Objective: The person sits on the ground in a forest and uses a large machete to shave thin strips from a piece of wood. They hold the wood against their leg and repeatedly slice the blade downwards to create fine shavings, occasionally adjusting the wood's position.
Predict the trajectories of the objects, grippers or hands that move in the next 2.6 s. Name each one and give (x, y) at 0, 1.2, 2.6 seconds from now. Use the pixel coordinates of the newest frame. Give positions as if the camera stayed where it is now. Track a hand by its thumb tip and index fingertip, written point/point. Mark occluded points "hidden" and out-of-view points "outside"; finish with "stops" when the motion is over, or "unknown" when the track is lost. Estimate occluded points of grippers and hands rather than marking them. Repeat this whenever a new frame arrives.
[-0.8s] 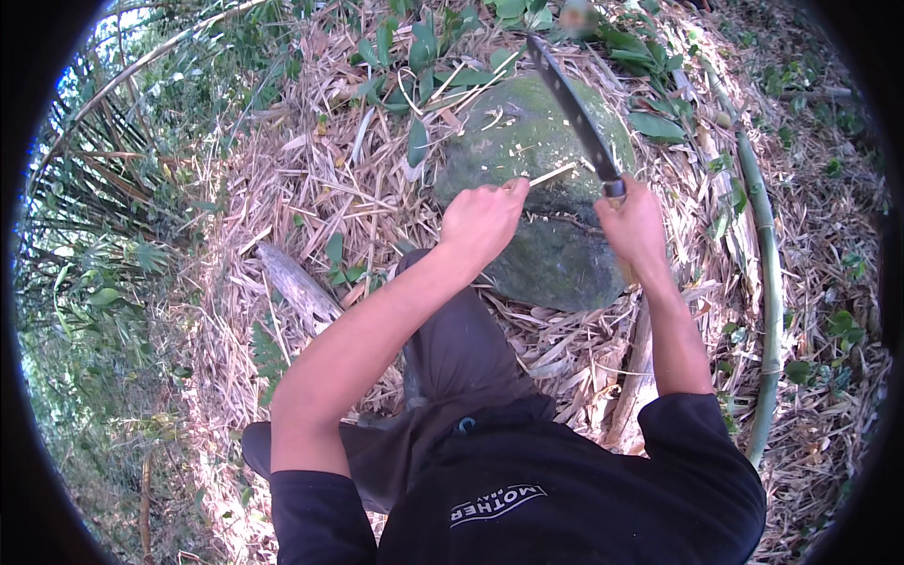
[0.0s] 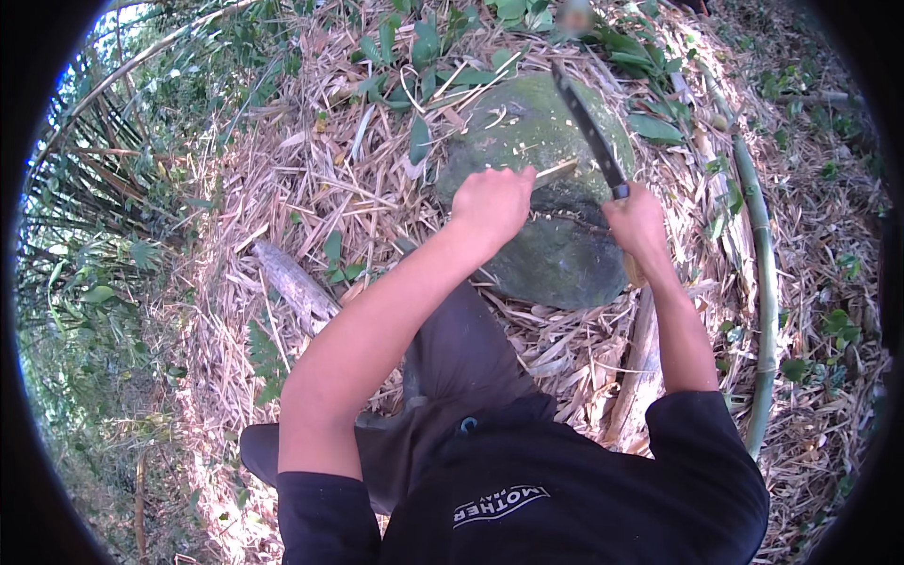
machete with pale wooden handle: (603, 158) (439, 257) (429, 269)
flat pale bamboo piece: (534, 179) (294, 364) hidden
left hand: (520, 194)/(515, 182) (293, 377)/(311, 337) (248, 370)/(261, 370)
right hand: (611, 206)/(619, 200) (450, 286)/(450, 284) (432, 290)/(431, 295)

